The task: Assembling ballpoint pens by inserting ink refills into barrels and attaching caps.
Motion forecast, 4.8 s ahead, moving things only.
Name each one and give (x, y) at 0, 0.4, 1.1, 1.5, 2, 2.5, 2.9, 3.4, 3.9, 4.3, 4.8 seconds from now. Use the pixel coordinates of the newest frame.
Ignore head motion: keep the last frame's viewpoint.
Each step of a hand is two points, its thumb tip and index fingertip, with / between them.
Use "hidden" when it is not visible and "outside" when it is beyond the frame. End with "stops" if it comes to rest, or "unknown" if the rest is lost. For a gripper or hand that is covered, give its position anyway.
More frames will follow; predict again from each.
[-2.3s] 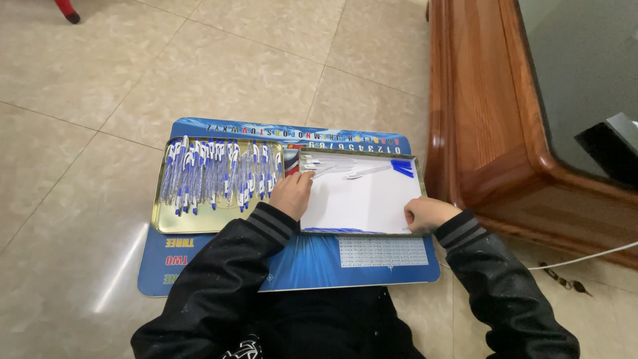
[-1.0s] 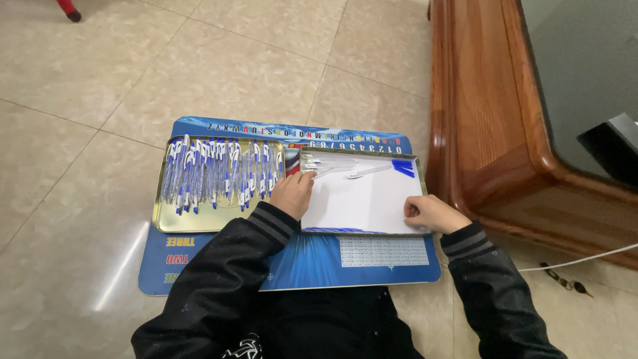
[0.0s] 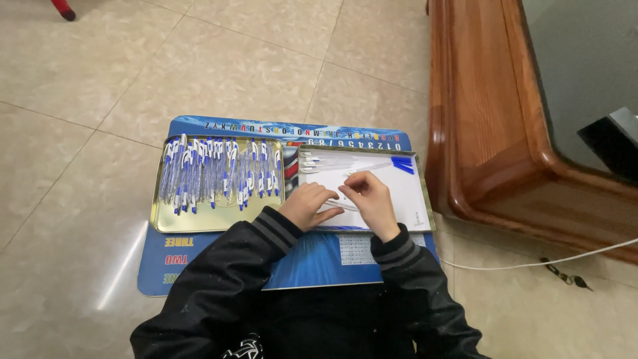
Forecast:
clear pen barrel with white clip: (336, 204) (332, 192) (325, 180) (328, 191) (324, 190) (323, 189) (323, 188) (323, 188) (317, 185) (311, 185) (310, 185)
left hand: (342, 209)/(337, 196) (333, 197)/(331, 188) (321, 187)/(329, 168) (331, 193)/(335, 187) (329, 189)/(330, 178) (332, 190)/(331, 179) (332, 192)/(327, 185) (332, 192)/(327, 186) (330, 189)/(320, 183) (324, 185)/(312, 182) (320, 186)/(310, 184)
right hand: (343, 188)/(350, 183) (407, 217)/(408, 212) (391, 200)/(389, 192) (346, 198)/(341, 178) (343, 190)/(343, 182) (337, 189)/(337, 184) (336, 189)/(338, 183) (334, 187)/(332, 182) (381, 169)/(382, 161) (386, 168)/(383, 166) (395, 168)/(397, 168)

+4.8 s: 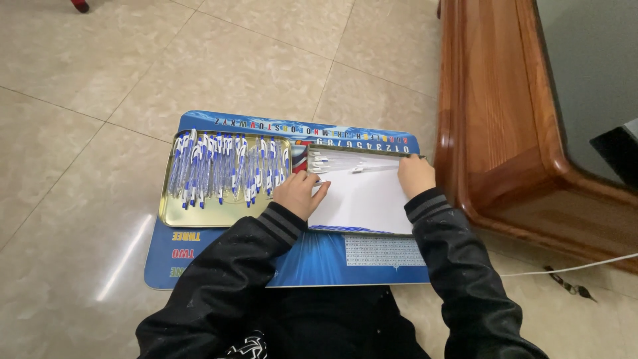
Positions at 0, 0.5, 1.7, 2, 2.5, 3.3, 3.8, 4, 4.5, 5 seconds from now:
thin blue ink refill: hidden hidden (336, 198) (341, 190) (365, 170) (326, 179) hidden hidden hidden hidden
left hand: (327, 185)/(317, 183) (329, 185)/(318, 182) (332, 183)/(322, 179) (337, 182)/(334, 179) (339, 186)/(343, 176) (333, 182)/(335, 174) (336, 185)/(338, 178) (337, 187)/(338, 178) (337, 190)/(339, 182) (339, 192)/(339, 185)
right hand: (402, 170)/(405, 170) (341, 227)/(343, 225) (344, 204)/(338, 198) (348, 192)/(339, 187) (375, 164)/(378, 156) (370, 170)/(367, 163) (406, 179)/(408, 179) (410, 171)/(409, 171) (404, 172)/(406, 172) (393, 181)/(392, 173)

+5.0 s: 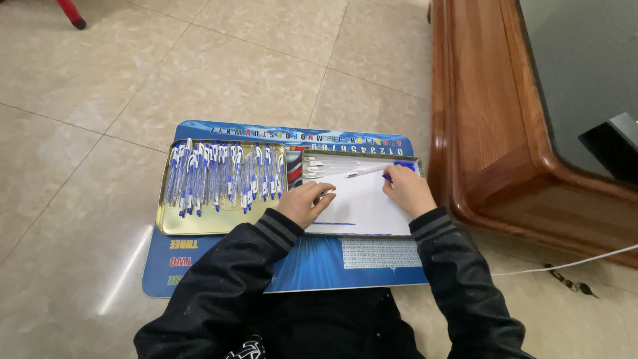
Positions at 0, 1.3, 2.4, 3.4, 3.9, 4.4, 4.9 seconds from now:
clear pen barrel with white clip: (319, 197) (321, 195) (326, 198) (327, 196) (323, 195) (323, 196) (336, 231)
blue pen cap: (388, 177) (340, 191) (349, 193) hidden hidden hidden hidden
left hand: (333, 196)/(333, 189) (334, 195)/(334, 189) (335, 199)/(336, 194) (333, 199)/(336, 186) (331, 200)/(330, 189) (332, 201)/(333, 188) (342, 233)/(346, 218)
right hand: (387, 183)/(386, 176) (348, 189)/(348, 180) (338, 195)/(335, 189) (340, 194)/(336, 184) (391, 232)/(384, 205) outside (349, 214)/(355, 171)

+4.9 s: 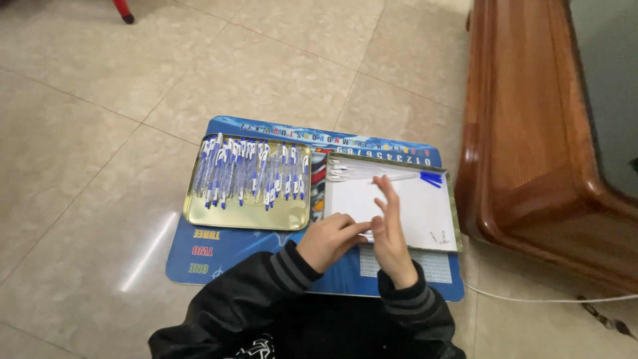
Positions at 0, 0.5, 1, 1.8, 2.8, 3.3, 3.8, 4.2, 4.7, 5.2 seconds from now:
clear pen barrel with white clip: (359, 234) (257, 163) (214, 145) hidden hidden hidden hidden hidden hidden hidden
clear pen barrel with white clip: (396, 179) (396, 179) (396, 179) (388, 178) (336, 200) (341, 209) (347, 202) stops
tiny metal spring: hidden hidden hidden hidden hidden hidden (374, 204) (365, 198) (361, 197) hidden
left hand: (365, 238)/(370, 223) (263, 172)/(255, 169) (222, 144)/(210, 135) (345, 190)/(343, 189) (353, 200)/(353, 191) (358, 207)/(359, 196) stops
right hand: (377, 218)/(384, 176) (409, 211)/(419, 178) (399, 200)/(395, 197) (395, 182)/(392, 175) (431, 248)/(436, 242) (438, 233)/(434, 231) (380, 205)/(377, 199) (370, 196)/(369, 192) (363, 197)/(363, 192) (363, 193)/(359, 193)

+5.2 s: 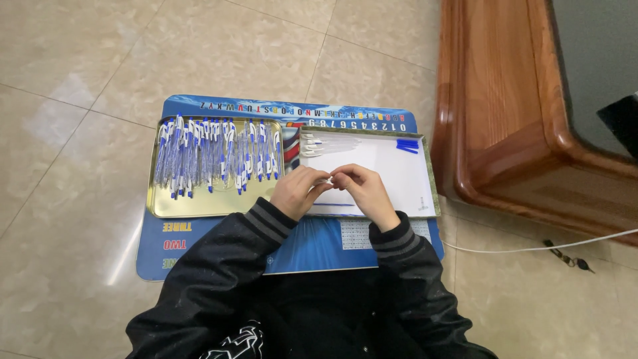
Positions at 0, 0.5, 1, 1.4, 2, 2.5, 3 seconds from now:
clear pen barrel with white clip: (321, 182) hidden hidden hidden hidden (304, 180) (311, 183)
thin blue ink refill: (331, 204) (323, 206) (341, 191) (343, 189) (346, 183) (357, 170) (359, 162)
left hand: (331, 183)/(331, 176) (328, 180)/(329, 176) (326, 182)/(326, 175) (328, 184)/(331, 180) (333, 183)/(335, 180) (322, 171)/(325, 162) (328, 183)/(330, 176)
right hand: (334, 173)/(331, 173) (325, 209)/(328, 203) (338, 201)/(342, 193) (342, 194)/(336, 186) (346, 186)/(341, 182) (352, 171)/(349, 164) (353, 165)/(355, 160)

